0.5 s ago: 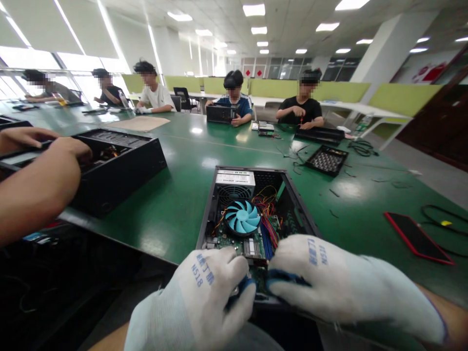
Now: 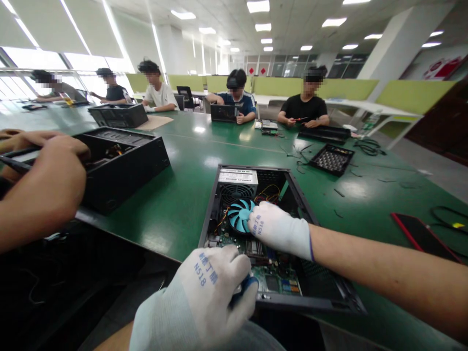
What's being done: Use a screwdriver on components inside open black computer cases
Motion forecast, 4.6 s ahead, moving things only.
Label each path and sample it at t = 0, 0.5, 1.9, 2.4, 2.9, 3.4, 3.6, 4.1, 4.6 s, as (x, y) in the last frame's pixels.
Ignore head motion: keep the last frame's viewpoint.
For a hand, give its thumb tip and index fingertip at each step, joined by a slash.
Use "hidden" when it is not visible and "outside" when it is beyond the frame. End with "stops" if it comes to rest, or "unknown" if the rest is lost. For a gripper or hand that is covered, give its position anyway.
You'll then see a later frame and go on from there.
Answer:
turquoise CPU fan: (243, 215) (267, 204) (273, 195) stops
left hand: (252, 280)/(242, 287) (250, 280)/(240, 287) (254, 240)/(253, 228) (246, 231)/(252, 216) (243, 228)/(246, 217) stops
right hand: (254, 226)/(254, 230) (269, 222)/(274, 222) (269, 200)/(276, 199) (270, 202)/(276, 197) stops

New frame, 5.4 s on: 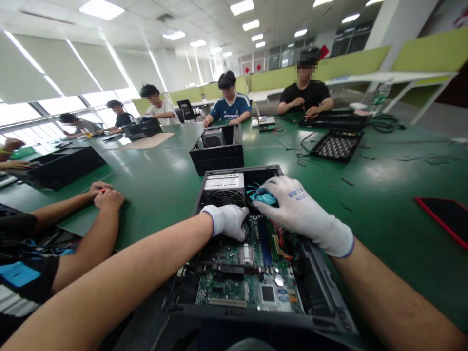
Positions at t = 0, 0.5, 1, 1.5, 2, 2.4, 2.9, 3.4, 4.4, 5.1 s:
black computer case with green motherboard: (250, 253) (241, 246) (150, 210) (107, 193) stops
black computer case with dark motherboard: (218, 148) (218, 148) (218, 148) (216, 149) (219, 157) (227, 183) (229, 210) (234, 231) (243, 237) (245, 238)
dark blue CPU fan: hidden hidden hidden hidden hidden hidden (199, 205) (199, 205) (226, 217) (256, 196)
left hand: (244, 239)/(247, 217) (244, 236)/(236, 237) (195, 246)/(198, 238) (201, 246)/(204, 244) (199, 246)/(201, 246) (199, 245)/(201, 245) (199, 243)/(195, 248) (218, 282)/(211, 286) stops
right hand: (256, 201)/(262, 191) (286, 212)/(279, 192) unknown

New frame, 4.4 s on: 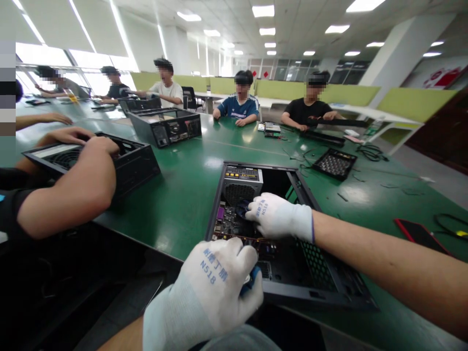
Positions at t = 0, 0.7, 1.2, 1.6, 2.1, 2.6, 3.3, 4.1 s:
dark blue CPU fan: (247, 212) (274, 196) (276, 192) (285, 197) (288, 198) stops
left hand: (253, 270)/(248, 271) (254, 269)/(248, 273) (253, 268)/(247, 273) (256, 248)/(253, 241) (244, 228)/(248, 214) (241, 226)/(244, 212) stops
right hand: (259, 227)/(253, 223) (274, 199)/(273, 198) (274, 188)/(277, 188) (281, 195)/(282, 194) (284, 197)/(283, 193) stops

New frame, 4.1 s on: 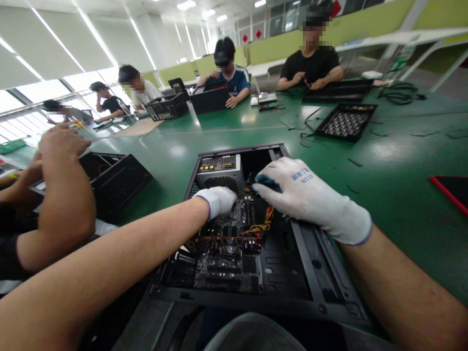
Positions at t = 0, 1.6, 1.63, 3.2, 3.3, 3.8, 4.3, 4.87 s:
black computer case with dark motherboard: (247, 232) (247, 232) (247, 232) (143, 200) (92, 182) stops
green RAM stick: hidden hidden hidden (243, 183) (242, 184) (238, 187) (223, 199) (86, 168)
right hand: (256, 186)/(258, 181) (255, 184)/(258, 183) (256, 184)/(258, 183) (146, 174)/(159, 167) (151, 178)/(165, 165) (255, 189)/(252, 184) (229, 194)/(224, 180) (131, 151)/(134, 147)

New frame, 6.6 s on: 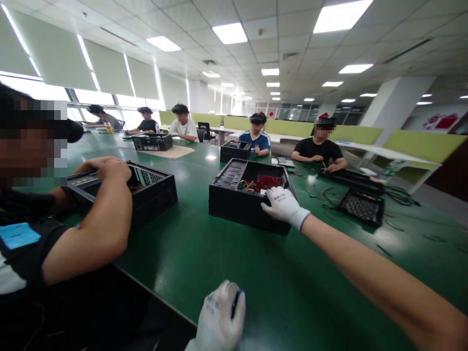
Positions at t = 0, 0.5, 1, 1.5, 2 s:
large black computer case with red graphics card: (251, 195) (269, 237) (301, 289) (306, 304) (312, 296)
left hand: (239, 293)/(241, 293) (259, 325)/(258, 330) outside outside outside
right hand: (262, 203)/(268, 197) (307, 290)/(313, 280) outside outside outside

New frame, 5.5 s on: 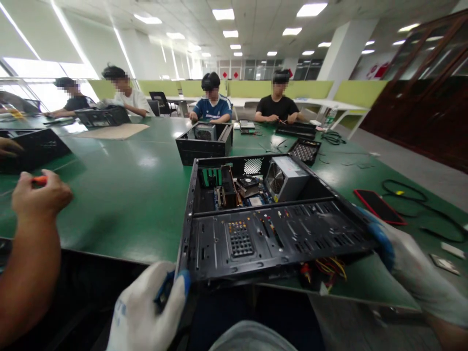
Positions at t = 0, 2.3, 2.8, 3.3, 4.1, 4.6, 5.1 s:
large black computer case with red graphics card: (267, 214) (259, 220) (254, 218) (251, 227) (244, 225) (240, 227) (247, 221)
small black CPU fan: (249, 182) (249, 182) (249, 182) (249, 182) (249, 182) (204, 205) (239, 180)
left hand: (181, 272)/(179, 278) (225, 270)/(206, 245) (245, 276)/(230, 265) unknown

